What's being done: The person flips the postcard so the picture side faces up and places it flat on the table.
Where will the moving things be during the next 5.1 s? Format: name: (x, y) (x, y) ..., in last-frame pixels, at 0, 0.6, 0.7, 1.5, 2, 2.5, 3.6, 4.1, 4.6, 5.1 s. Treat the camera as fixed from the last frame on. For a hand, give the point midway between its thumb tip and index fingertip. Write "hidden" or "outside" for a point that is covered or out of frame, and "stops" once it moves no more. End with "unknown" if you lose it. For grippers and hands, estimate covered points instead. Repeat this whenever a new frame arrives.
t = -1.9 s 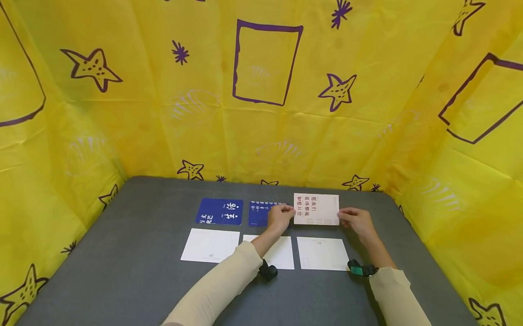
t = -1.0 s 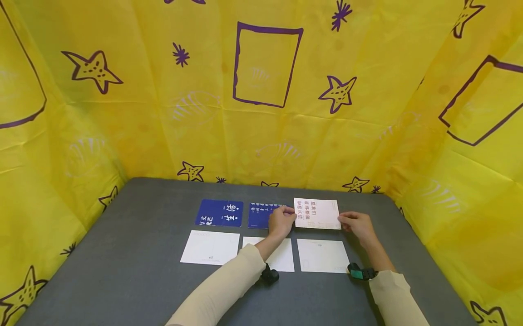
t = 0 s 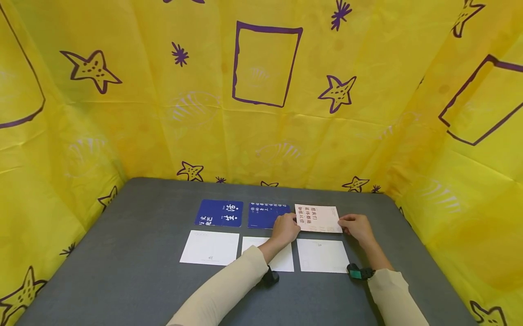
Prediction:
left hand: (295, 224) (294, 232) (295, 233) (281, 233) (262, 238) (241, 239) (193, 242) (186, 251) (186, 250) (187, 246)
right hand: (338, 224) (338, 226) (339, 226) (325, 227) (303, 230) (276, 240) (233, 256) (230, 260) stops

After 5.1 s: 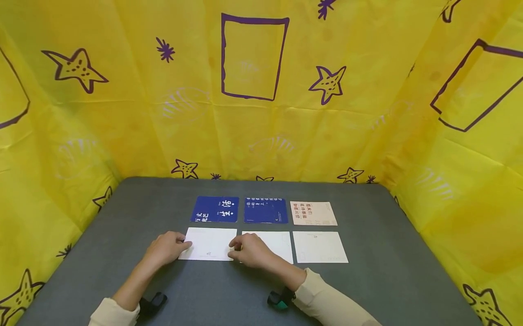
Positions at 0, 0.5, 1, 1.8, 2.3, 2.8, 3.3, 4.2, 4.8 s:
pink postcard with white back: (208, 244) (215, 246) (220, 251) (209, 247) (209, 244) (204, 242) (207, 242) (208, 234) (210, 228)
left hand: (183, 244) (184, 243) (190, 256) (177, 248) (184, 241) (179, 242) (180, 241) (178, 237) (179, 226)
right hand: (225, 253) (225, 251) (236, 246) (227, 249) (225, 248) (224, 247) (223, 247) (232, 240) (231, 233)

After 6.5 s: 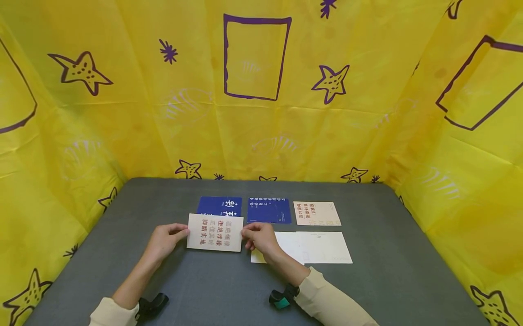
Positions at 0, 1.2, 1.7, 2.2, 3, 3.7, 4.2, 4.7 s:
pink postcard with white back: (215, 233) (213, 236) (212, 237) (211, 242) (209, 245) stops
left hand: (184, 232) (183, 237) (181, 238) (182, 242) (186, 236) (220, 237) (243, 246) (249, 246)
right hand: (237, 234) (237, 238) (236, 241) (233, 246) (235, 249) (274, 240) (294, 243) (296, 245)

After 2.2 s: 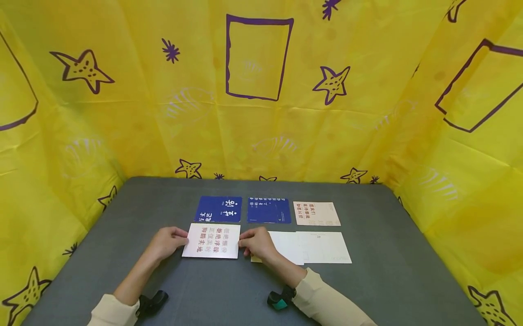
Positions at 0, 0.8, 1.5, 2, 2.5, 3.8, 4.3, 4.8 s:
left hand: (183, 241) (187, 235) (220, 236) (243, 245) (249, 245) (247, 248) (244, 250) (241, 246)
right hand: (234, 246) (236, 249) (274, 240) (294, 243) (296, 245) (290, 243) (294, 240) (295, 239)

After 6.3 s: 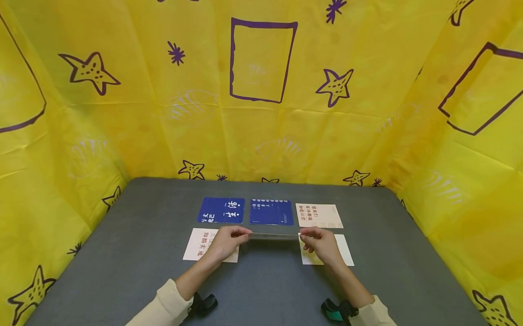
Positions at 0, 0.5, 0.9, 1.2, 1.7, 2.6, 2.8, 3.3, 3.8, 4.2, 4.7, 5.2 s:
white postcard with green text: (275, 236) (275, 236) (274, 234) (275, 236) (274, 239) (273, 243) (273, 244) stops
left hand: (247, 238) (247, 238) (246, 237) (246, 237) (246, 238) (245, 244) (245, 246) (245, 248) (246, 246) (250, 246) (269, 242) (293, 248)
right hand: (298, 237) (299, 237) (299, 237) (299, 238) (298, 240) (296, 247) (296, 248) (295, 251) (293, 251) (297, 248) (317, 250) (337, 246)

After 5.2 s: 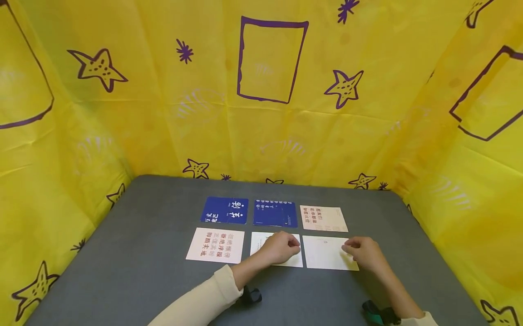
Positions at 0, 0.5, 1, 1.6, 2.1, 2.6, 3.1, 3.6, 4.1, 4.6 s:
left hand: (297, 251) (306, 255) (310, 259) (314, 258) (311, 251) stops

